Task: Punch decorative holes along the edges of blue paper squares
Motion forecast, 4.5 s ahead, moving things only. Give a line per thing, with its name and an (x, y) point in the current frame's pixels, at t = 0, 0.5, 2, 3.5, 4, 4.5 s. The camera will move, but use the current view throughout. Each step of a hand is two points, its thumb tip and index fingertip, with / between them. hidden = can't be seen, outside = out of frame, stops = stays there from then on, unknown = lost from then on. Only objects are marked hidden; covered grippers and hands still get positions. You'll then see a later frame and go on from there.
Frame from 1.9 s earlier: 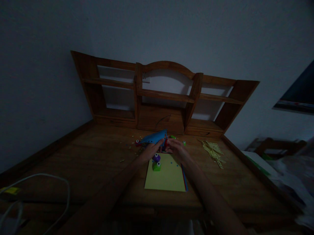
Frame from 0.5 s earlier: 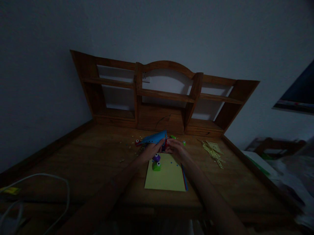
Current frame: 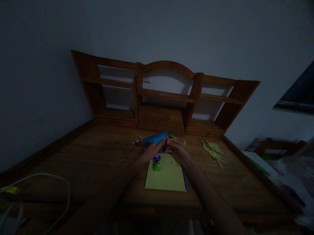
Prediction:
blue paper square: (156, 138) (155, 138) (155, 139) (154, 137) (149, 137) hidden
left hand: (164, 140)/(162, 150) (163, 141)/(163, 151) (164, 142)/(163, 151) (165, 142)/(166, 147) (162, 139)/(160, 143) unknown

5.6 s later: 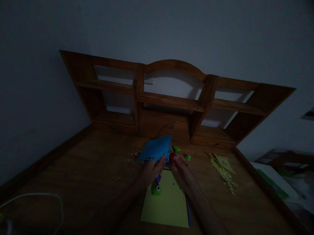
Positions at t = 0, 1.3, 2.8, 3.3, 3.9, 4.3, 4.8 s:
blue paper square: (156, 149) (158, 152) (168, 151) (164, 153) (165, 152) (165, 149) (162, 150)
red one-eyed craft punch: (172, 158) (169, 161) (174, 160) (172, 162) (167, 165) stops
left hand: (164, 157)/(162, 167) (164, 158)/(160, 170) (163, 156)/(164, 164) (171, 167)/(171, 165) (165, 156)/(166, 161) (163, 155)/(163, 162) (164, 157)/(164, 165)
right hand: (176, 158)/(174, 155) (170, 162)/(169, 160) (176, 159)/(175, 156) (173, 161)/(171, 158) (169, 163)/(168, 161) (166, 166)/(165, 162) (168, 164)/(168, 160)

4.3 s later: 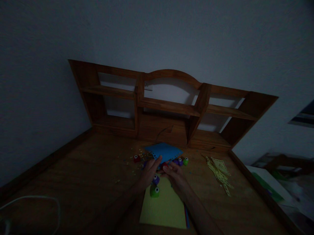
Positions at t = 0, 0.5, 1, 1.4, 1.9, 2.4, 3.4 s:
red one-eyed craft punch: (165, 167) (166, 165) (167, 163) (176, 161) (179, 159) (181, 162) (173, 165)
left hand: (161, 157)/(162, 164) (162, 159)/(162, 167) (163, 159)/(163, 166) (160, 156)/(159, 164) (162, 159)/(156, 169) (169, 167)/(167, 174) (165, 161)/(165, 170)
right hand: (164, 167)/(163, 164) (167, 166)/(166, 162) (169, 163)/(167, 159) (180, 157)/(176, 156) (181, 154)/(178, 156) (184, 154)/(180, 161) (173, 161)/(172, 166)

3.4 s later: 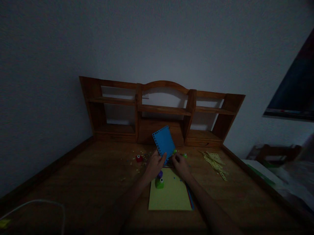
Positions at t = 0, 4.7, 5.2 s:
blue paper square: (164, 142) (164, 141) (185, 162)
left hand: (166, 154)/(166, 163) (167, 155)/(166, 163) (181, 185)/(178, 184)

